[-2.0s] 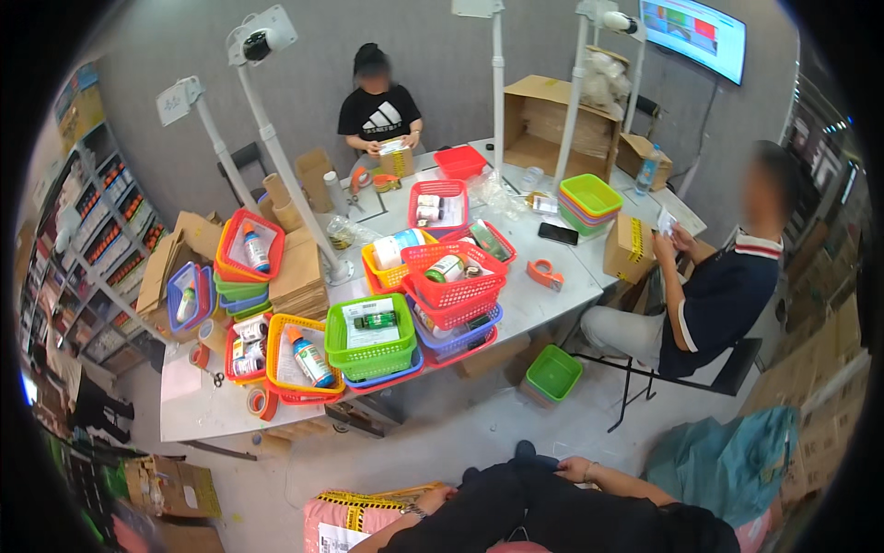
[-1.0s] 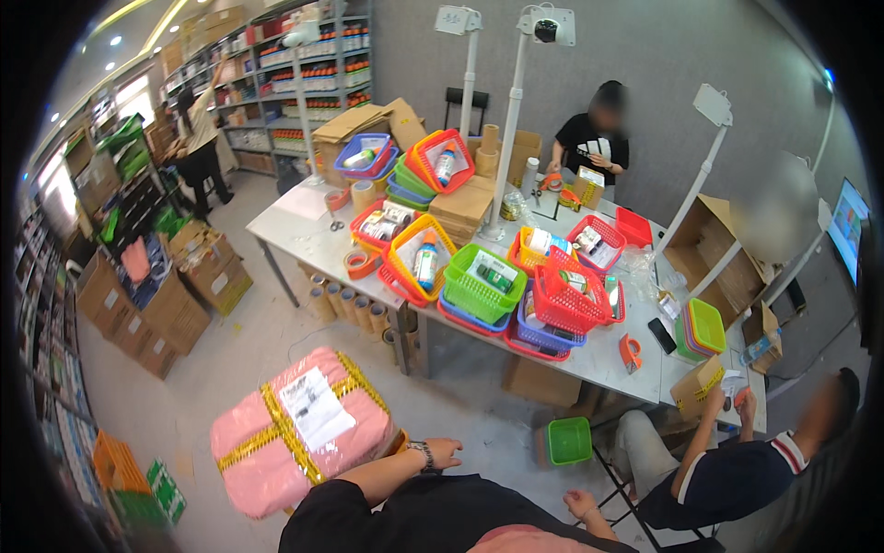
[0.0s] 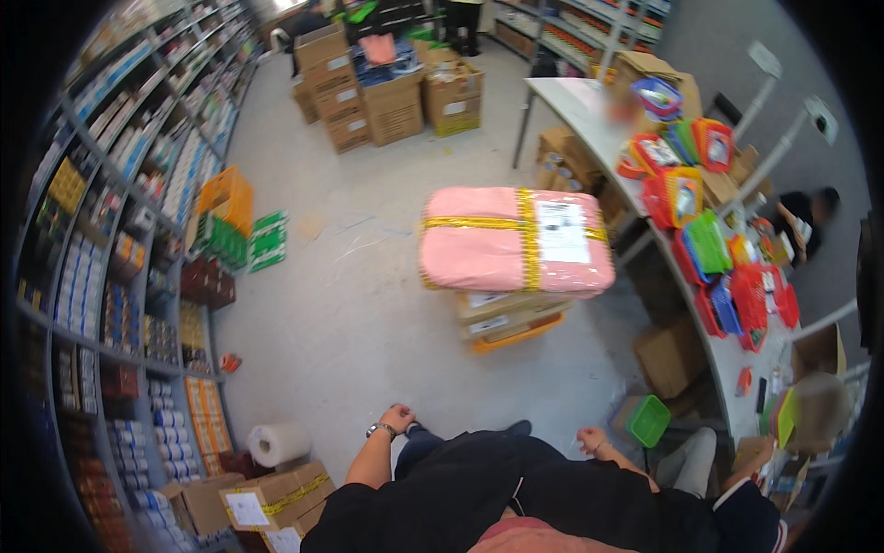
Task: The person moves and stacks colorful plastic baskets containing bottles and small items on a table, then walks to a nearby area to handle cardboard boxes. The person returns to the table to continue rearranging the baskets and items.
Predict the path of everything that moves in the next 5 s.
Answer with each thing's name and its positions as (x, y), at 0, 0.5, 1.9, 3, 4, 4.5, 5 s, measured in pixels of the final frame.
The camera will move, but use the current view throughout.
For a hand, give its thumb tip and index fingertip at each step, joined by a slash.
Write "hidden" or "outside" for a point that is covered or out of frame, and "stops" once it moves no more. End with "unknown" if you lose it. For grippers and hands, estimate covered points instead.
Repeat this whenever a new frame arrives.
left hand: (414, 417)/(406, 411) (301, 433)/(298, 436) (329, 218)/(327, 223) (428, 113)/(426, 117) (564, 118)/(570, 123) (595, 113)/(603, 116) (677, 127)/(682, 131)
right hand: (578, 434)/(577, 436) (421, 371)/(423, 370) (401, 192)/(404, 198) (532, 114)/(540, 122) (518, 174)/(519, 189) (575, 170)/(581, 183) (626, 206)/(629, 219)

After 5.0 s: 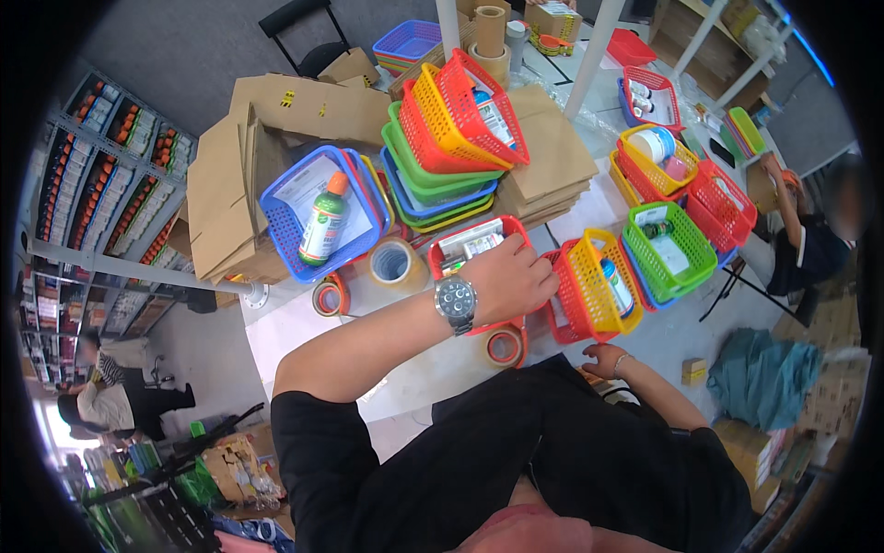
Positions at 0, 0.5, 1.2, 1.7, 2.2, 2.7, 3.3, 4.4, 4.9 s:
orange tape dispenser with tan tape roll: (506, 346) (506, 346) (506, 346) (506, 346) (506, 346) (529, 347) (500, 359) (491, 382) (511, 340)
left hand: (531, 293)/(543, 282) (551, 271)/(560, 247) (659, 284)/(671, 267) (593, 290)/(601, 268) (577, 236)/(571, 220) (528, 355)/(513, 346) (495, 365)/(481, 355) (486, 389)/(472, 387) (522, 348)/(478, 346)
right hand: (583, 371)/(584, 355) (617, 362)/(616, 350) (629, 405)/(627, 394) (673, 355)/(671, 348) (695, 338)/(693, 333) (700, 326)/(699, 321) (693, 327)/(692, 322) (680, 316)/(679, 312) (667, 323)/(669, 328)

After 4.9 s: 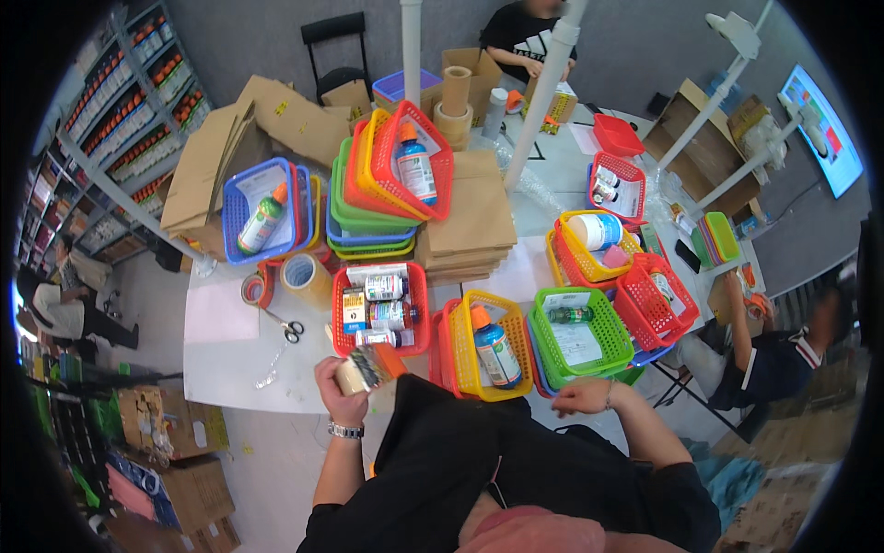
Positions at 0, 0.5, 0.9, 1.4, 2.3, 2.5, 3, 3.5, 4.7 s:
orange tape dispenser with tan tape roll: (370, 369) (374, 374) (379, 373) (269, 387) (276, 365) (285, 364) stops
left hand: (379, 381)/(339, 363) (371, 382)/(348, 371) (368, 382)/(353, 369) (258, 394)/(269, 388) (252, 373)/(254, 394) (225, 350)/(218, 371) (399, 246)/(360, 242) (523, 274)/(498, 257) (691, 290)/(698, 282)
right hand: (552, 407)/(557, 414) (419, 402)/(428, 386) (411, 407)/(422, 402) (417, 406)/(396, 378) (538, 399)/(537, 374) (592, 395)/(596, 373) (662, 387)/(662, 375) (679, 358)/(679, 344) (660, 285)/(658, 272)

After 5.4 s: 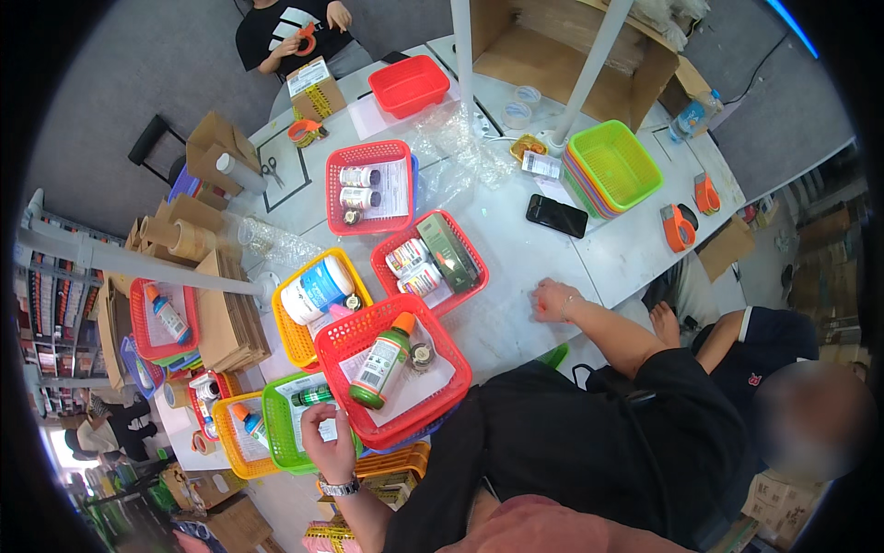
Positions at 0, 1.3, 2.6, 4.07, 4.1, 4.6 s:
red basket with green box and two pill bottles: (431, 263) (476, 232) (478, 179) stops
stack of red and blue baskets with green bottle: (394, 371) (394, 371) (402, 368) (490, 274) (492, 271) (512, 242)
left hand: (340, 413)/(326, 408) (368, 450)/(393, 434) (397, 415)/(397, 407) (464, 335)/(466, 327) (466, 332)/(469, 324) (494, 304)/(497, 295)
right hand: (537, 313)/(537, 298) (527, 251)/(522, 251) (492, 336)/(500, 311) (554, 279)/(548, 262) (556, 278)/(550, 259) (579, 252)/(573, 229)

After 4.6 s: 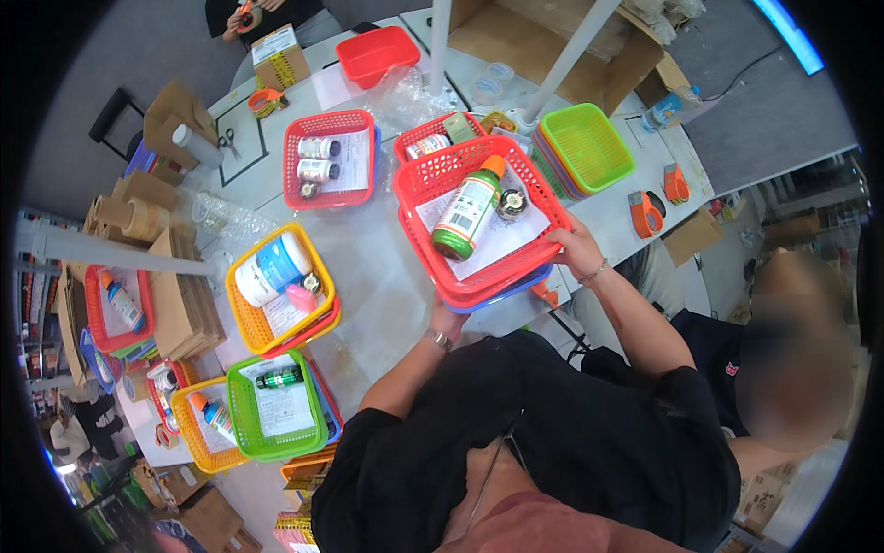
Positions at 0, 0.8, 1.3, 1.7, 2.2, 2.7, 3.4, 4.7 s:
stack of red and blue baskets with green bottle: (479, 220) (512, 209) (517, 220) (514, 219) (511, 217) (513, 215) stops
red and blue nested baskets with two small white bottles: (330, 160) (330, 160) (329, 159) (380, 126) (437, 130) stops
yellow-topped basket stack with large white tub: (282, 289) (282, 289) (282, 289) (282, 289) (282, 289) (282, 289) (285, 289) (347, 195)
left hand: (456, 284)/(459, 274) (434, 269)/(423, 258) (360, 193)/(351, 188) (378, 181)/(377, 174) (422, 177)/(426, 178) (418, 162)/(388, 168) (329, 330)/(322, 338) (375, 231)/(362, 234)
right hand: (549, 234)/(542, 210) (574, 211)/(567, 196) (577, 238)/(569, 206) unknown

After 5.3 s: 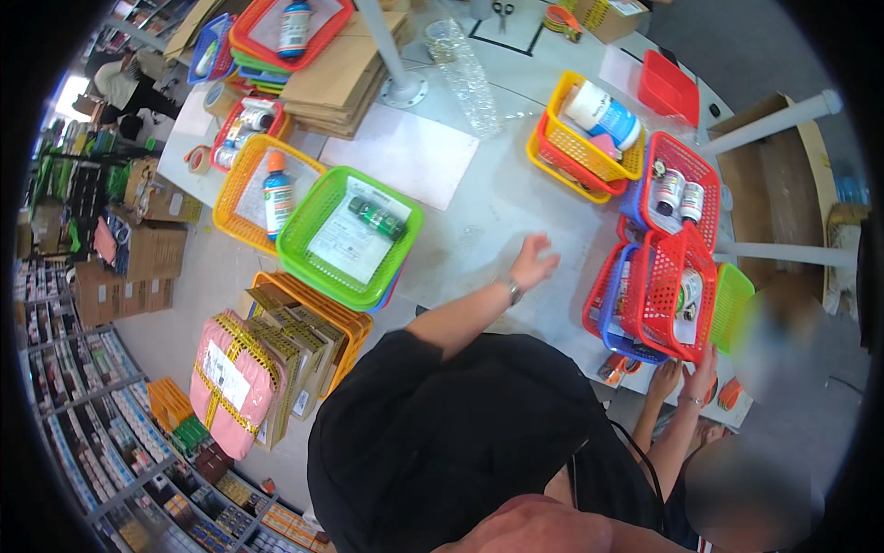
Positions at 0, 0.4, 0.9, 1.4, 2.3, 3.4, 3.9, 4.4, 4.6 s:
green-topped basket stack with small green bottle: (351, 236) (351, 236) (362, 238) (459, 257) (572, 239) stops
yellow-topped basket stack with blue mouthwash bottle: (268, 195) (268, 195) (268, 195) (268, 195) (268, 195) (285, 227) (446, 131) (495, 79) (495, 81)
left hand: (555, 258)/(542, 238) (366, 302)/(360, 295) (344, 276)/(345, 265) (416, 288)/(411, 271) (329, 267)/(321, 270) (287, 285)/(286, 267) (404, 168)/(412, 151) (463, 109)/(462, 105) (414, 138)/(411, 139)
right hand: (706, 351)/(712, 342) (728, 324)/(757, 317) (521, 334)/(569, 307) (561, 360)/(605, 339) (541, 330)/(560, 288) (443, 311)/(468, 267) (509, 325)/(546, 291) (526, 336)/(563, 305) (514, 331)/(548, 295)

